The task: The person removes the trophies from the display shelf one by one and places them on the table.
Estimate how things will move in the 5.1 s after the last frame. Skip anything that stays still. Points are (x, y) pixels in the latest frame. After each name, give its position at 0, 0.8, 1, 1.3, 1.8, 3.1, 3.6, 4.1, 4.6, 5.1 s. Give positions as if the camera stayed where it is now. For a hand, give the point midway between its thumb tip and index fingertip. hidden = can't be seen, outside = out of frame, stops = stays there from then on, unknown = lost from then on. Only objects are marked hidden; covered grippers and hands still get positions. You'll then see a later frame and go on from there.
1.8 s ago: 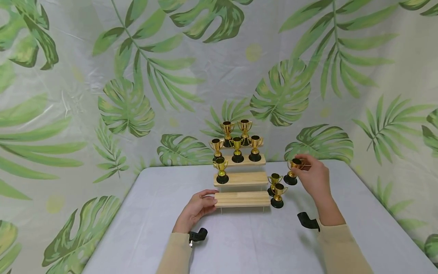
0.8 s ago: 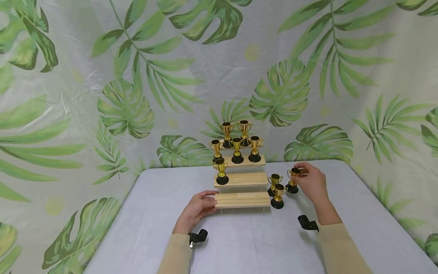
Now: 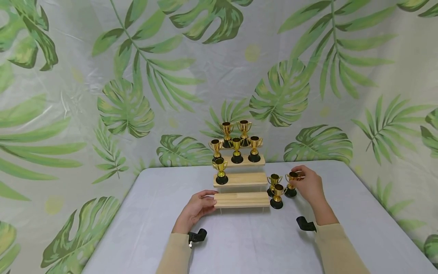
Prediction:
right hand: (293, 175) (292, 178) (292, 179) (292, 179) (292, 178) (292, 172) (287, 169) (276, 165) (260, 167) (247, 167)

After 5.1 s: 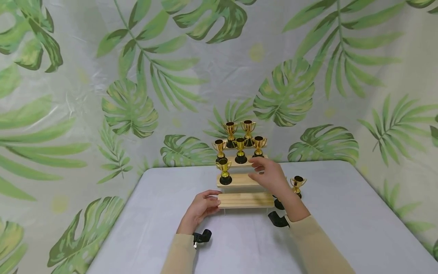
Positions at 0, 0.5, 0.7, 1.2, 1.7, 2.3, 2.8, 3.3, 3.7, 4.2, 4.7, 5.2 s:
small gold trophy with black base: (224, 171) (224, 171) (224, 171) (224, 171) (224, 172) (224, 172) (223, 172) (224, 172) (224, 173) (227, 173) (229, 175) (235, 174)
right hand: (251, 167) (237, 165) (234, 164) (228, 164) (227, 164) (225, 164) (224, 164) (224, 165) (224, 166) (227, 166) (231, 167) (236, 166)

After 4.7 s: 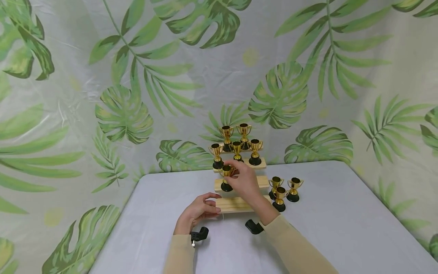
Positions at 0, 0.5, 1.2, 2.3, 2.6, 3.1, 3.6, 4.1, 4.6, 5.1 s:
small gold trophy with black base: (227, 178) (232, 177) (242, 176) (257, 171) (262, 169) (269, 168) (277, 168) (283, 170) (288, 176) (294, 180)
right hand: (228, 170) (233, 170) (243, 168) (259, 162) (264, 161) (271, 159) (277, 159) (284, 162) (289, 167) (295, 172)

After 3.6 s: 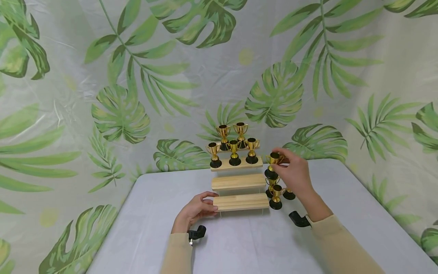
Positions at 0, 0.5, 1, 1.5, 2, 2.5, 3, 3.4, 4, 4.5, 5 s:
small gold trophy with black base: (273, 166) (279, 168) (284, 174) (290, 178) (294, 179) (294, 179) (297, 183) (298, 188) (295, 193) (296, 197) (296, 198)
right hand: (274, 158) (280, 160) (285, 165) (291, 170) (295, 171) (295, 171) (298, 174) (297, 179) (296, 185) (296, 189) (297, 190)

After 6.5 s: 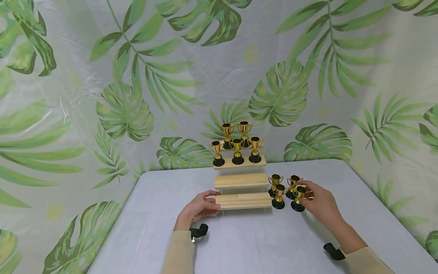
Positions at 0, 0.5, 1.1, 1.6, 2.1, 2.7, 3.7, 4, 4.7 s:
right hand: (301, 190) (301, 191) (303, 190) (307, 189) (307, 187) (307, 186) (299, 178) (295, 177) (288, 172)

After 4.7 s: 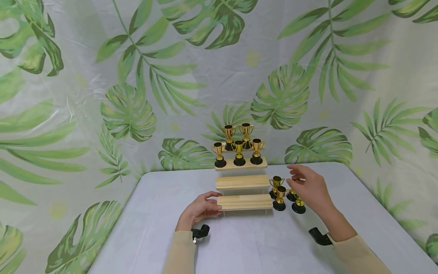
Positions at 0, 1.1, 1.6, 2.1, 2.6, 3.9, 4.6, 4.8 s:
right hand: (289, 173) (280, 164) (275, 160) (270, 157) (267, 153) (260, 140) (258, 142) (256, 143)

